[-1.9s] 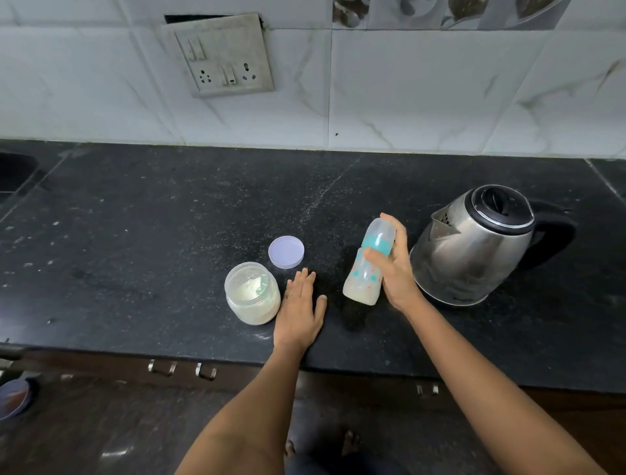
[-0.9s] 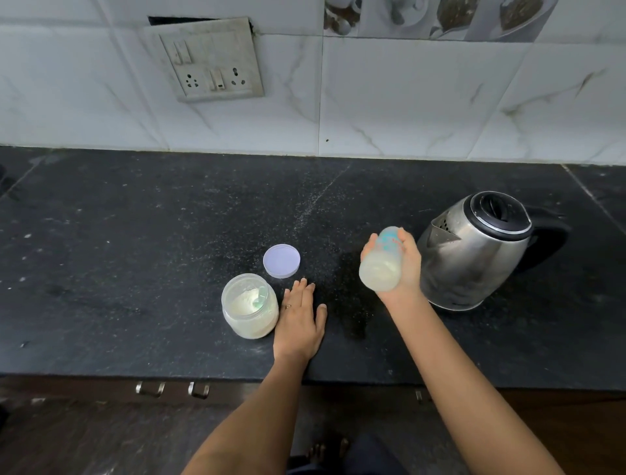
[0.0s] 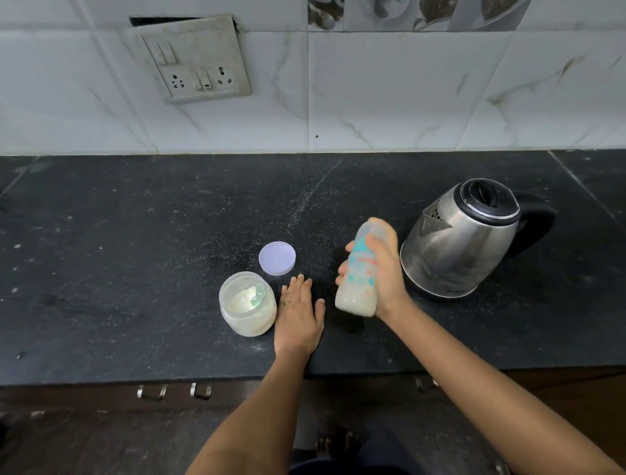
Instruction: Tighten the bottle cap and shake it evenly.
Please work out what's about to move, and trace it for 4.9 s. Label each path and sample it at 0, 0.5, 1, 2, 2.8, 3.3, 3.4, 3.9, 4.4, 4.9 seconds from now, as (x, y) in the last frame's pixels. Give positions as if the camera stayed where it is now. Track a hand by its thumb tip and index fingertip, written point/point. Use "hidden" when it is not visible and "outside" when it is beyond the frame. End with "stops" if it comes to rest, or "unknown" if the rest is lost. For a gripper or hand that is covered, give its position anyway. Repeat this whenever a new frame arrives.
baby bottle with teal collar and clear cap: (362, 269) (356, 271) (355, 250) (359, 263) (365, 246) (355, 266) (363, 247) (349, 251) (361, 238) (356, 270)
right hand: (360, 237)/(355, 233) (362, 236)/(357, 237) (357, 230)/(370, 212) (366, 237)/(366, 219) (374, 223)/(369, 218) (360, 239)/(356, 223) (371, 222)/(361, 216) (348, 223)/(337, 212) (369, 211)/(354, 210) (358, 237)/(339, 230)

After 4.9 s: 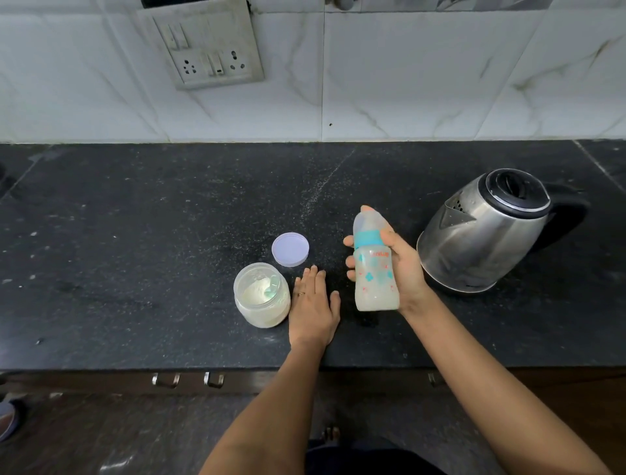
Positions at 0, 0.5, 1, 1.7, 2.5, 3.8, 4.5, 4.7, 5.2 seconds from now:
right hand: (376, 229)/(357, 221) (391, 223)/(363, 228) (389, 216)/(366, 225) (379, 227)/(350, 232) (386, 227)/(357, 229) (385, 230)/(359, 229) (368, 241)/(362, 216) (372, 254)/(361, 221) (380, 258)/(368, 222)

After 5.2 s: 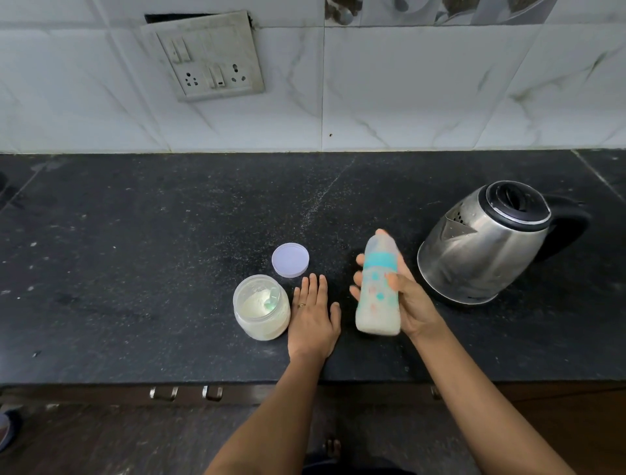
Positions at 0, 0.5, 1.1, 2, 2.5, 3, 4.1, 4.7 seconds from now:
baby bottle with teal collar and clear cap: (379, 286) (368, 288) (372, 281) (390, 288) (389, 279) (386, 278) (371, 282) (367, 282)
right hand: (380, 272)/(368, 234) (365, 273)/(358, 239) (376, 253)/(364, 244) (393, 266)/(367, 251) (399, 257)/(380, 248) (398, 254)/(388, 255) (363, 270)/(383, 231) (356, 284)/(375, 231)

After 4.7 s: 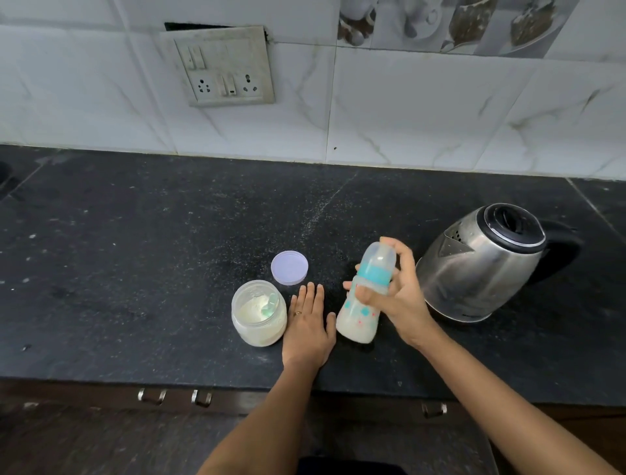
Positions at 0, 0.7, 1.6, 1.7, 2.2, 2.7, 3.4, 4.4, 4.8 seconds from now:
baby bottle with teal collar and clear cap: (366, 293) (379, 277) (380, 281) (393, 268) (378, 280) (364, 295) (379, 277) (385, 265) (354, 288)
right hand: (355, 294)/(376, 244) (368, 267)/(398, 231) (371, 267)/(402, 236) (385, 254)/(418, 233) (367, 266)/(400, 235) (350, 287)/(379, 246) (367, 262)/(400, 232) (378, 250)/(416, 230) (340, 274)/(372, 237)

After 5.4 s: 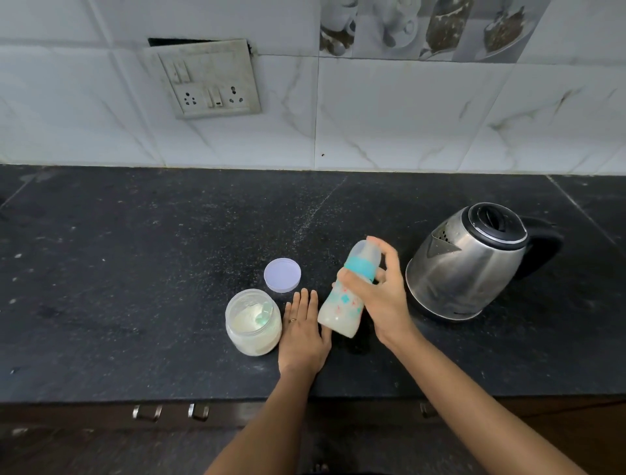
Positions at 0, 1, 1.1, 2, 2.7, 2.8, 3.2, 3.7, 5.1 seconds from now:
baby bottle with teal collar and clear cap: (350, 289) (367, 266) (357, 277) (355, 299) (367, 297) (377, 284) (355, 305) (376, 283) (366, 298)
right hand: (340, 271)/(366, 241) (356, 249)/(384, 229) (345, 263)/(370, 230) (346, 284)/(370, 251) (357, 280)/(380, 249) (370, 268)/(397, 248) (345, 288)/(365, 256) (373, 263)/(396, 248) (356, 280)/(379, 256)

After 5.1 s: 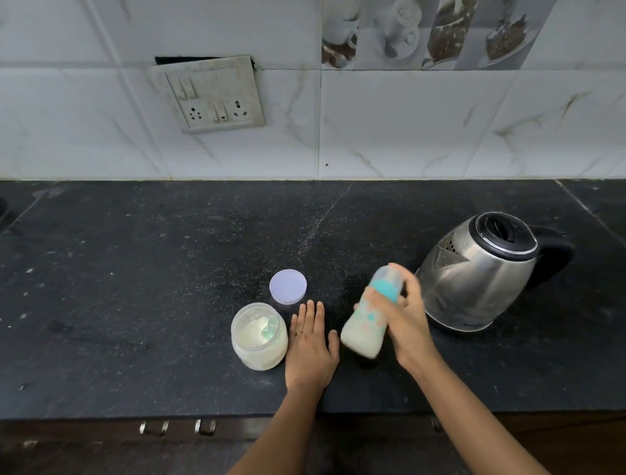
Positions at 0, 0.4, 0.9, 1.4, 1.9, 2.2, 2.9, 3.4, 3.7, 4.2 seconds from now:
baby bottle with teal collar and clear cap: (373, 311) (375, 302) (374, 300) (367, 316) (372, 307) (368, 308) (371, 307) (356, 319) (358, 321) (374, 305)
right hand: (362, 293)/(385, 268) (368, 282)/(394, 264) (364, 280)/(392, 259) (357, 298)/(379, 265) (364, 287)/(390, 266) (362, 286)/(388, 267) (362, 289)/(390, 261) (344, 302)/(366, 272) (348, 304)/(369, 274) (373, 283)/(396, 270)

